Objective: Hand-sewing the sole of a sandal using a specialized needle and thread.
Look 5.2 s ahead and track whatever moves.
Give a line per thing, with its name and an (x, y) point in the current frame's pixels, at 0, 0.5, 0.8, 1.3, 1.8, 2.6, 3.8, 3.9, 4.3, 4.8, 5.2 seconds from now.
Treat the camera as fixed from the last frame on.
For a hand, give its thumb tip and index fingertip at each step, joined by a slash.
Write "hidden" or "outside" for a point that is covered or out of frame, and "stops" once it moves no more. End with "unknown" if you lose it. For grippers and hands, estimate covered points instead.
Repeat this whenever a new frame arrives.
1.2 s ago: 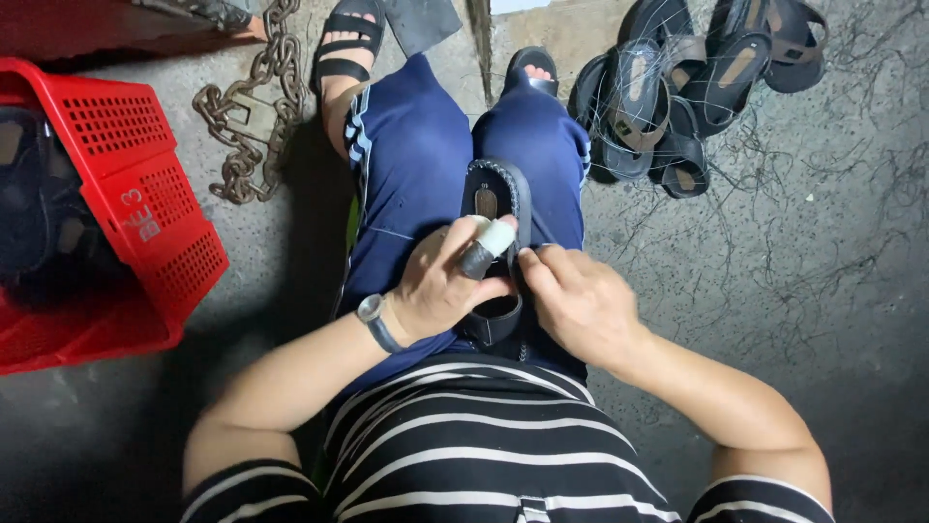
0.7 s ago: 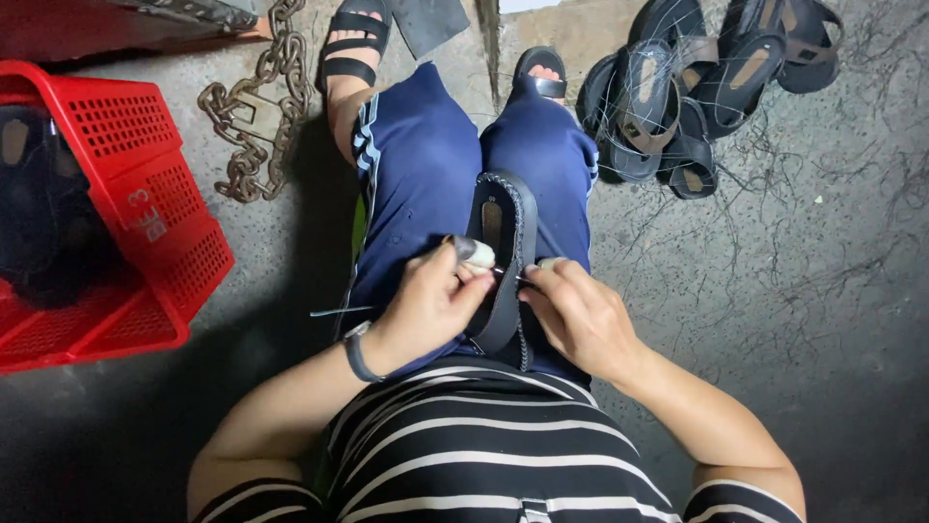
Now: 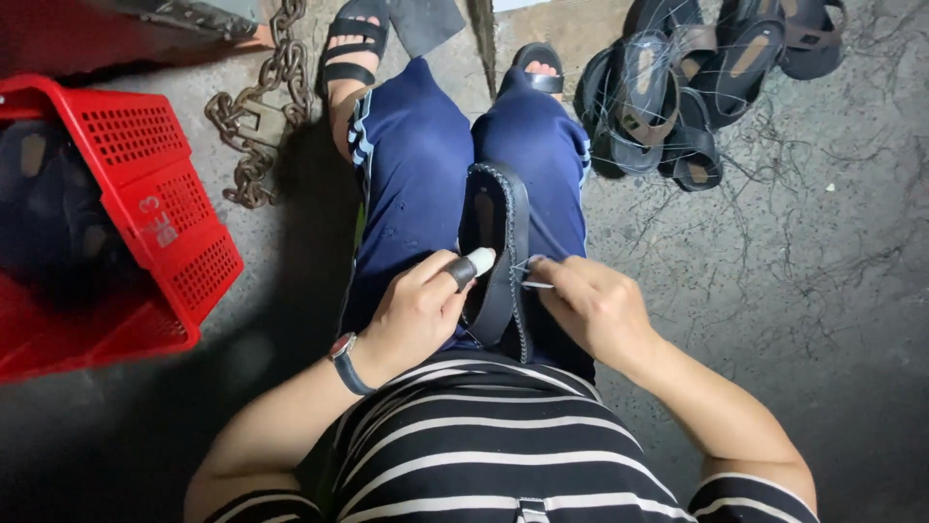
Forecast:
sewing awl needle: (546, 286) (575, 258) (542, 290) (570, 263) (533, 268) hidden (535, 294) (539, 288) (562, 261) (528, 260) (571, 266)
thin sewing thread: (527, 266) (481, 260) (479, 263) (394, 228) (491, 269) (534, 270) (473, 237) (467, 234) (398, 194) (487, 278) (499, 262)
left hand: (471, 275)/(463, 290) (459, 256)/(438, 255) (464, 248)/(463, 265) (493, 278)/(487, 248) (497, 265)/(472, 263) (480, 263)/(475, 272) (491, 248)/(485, 279) (438, 160)/(433, 207) (489, 284)/(488, 221) (490, 287)/(470, 282) (496, 265)/(478, 251)
right hand: (541, 286)/(534, 277) (560, 267)/(578, 204) (541, 259)/(511, 241) (561, 270)/(524, 251) (538, 271)/(524, 253) (614, 304)/(559, 275) (546, 262)/(517, 246) (550, 257)/(511, 236) (556, 267)/(525, 250) (533, 266)/(520, 253) (561, 279)/(531, 253)

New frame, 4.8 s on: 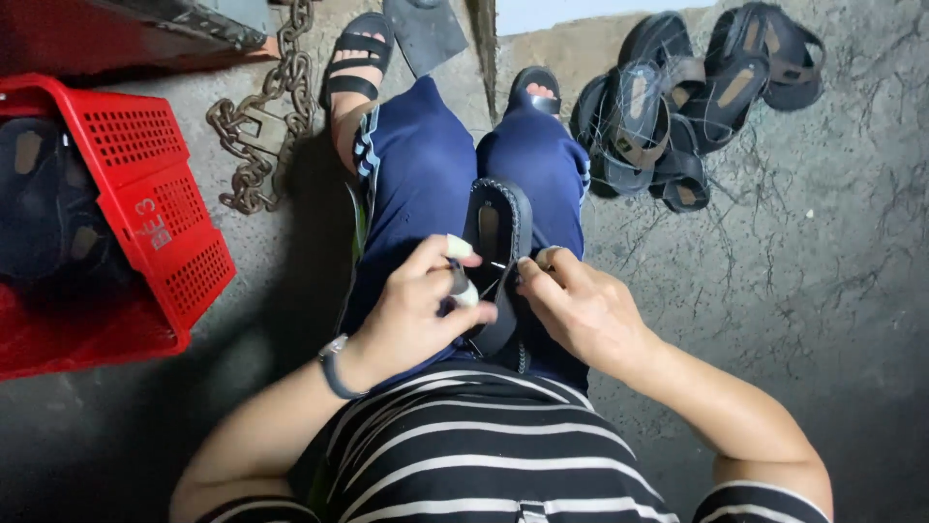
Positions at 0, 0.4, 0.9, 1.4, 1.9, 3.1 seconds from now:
sewing awl needle: (528, 270) (571, 278) (549, 297) (611, 287) (545, 284) (535, 266)
thin sewing thread: (489, 288) (501, 272) (528, 276) (484, 269) (468, 246) (504, 258)
left hand: (491, 296)/(472, 290) (497, 274)/(480, 261) (470, 282)/(459, 297) (417, 242)/(410, 234) (411, 188)/(412, 211) (478, 274)/(483, 267)
right hand: (533, 277)/(522, 264) (561, 290)/(533, 264) (531, 308)/(528, 305) (585, 272)/(608, 223) (548, 273)/(523, 245) (532, 273)/(529, 253)

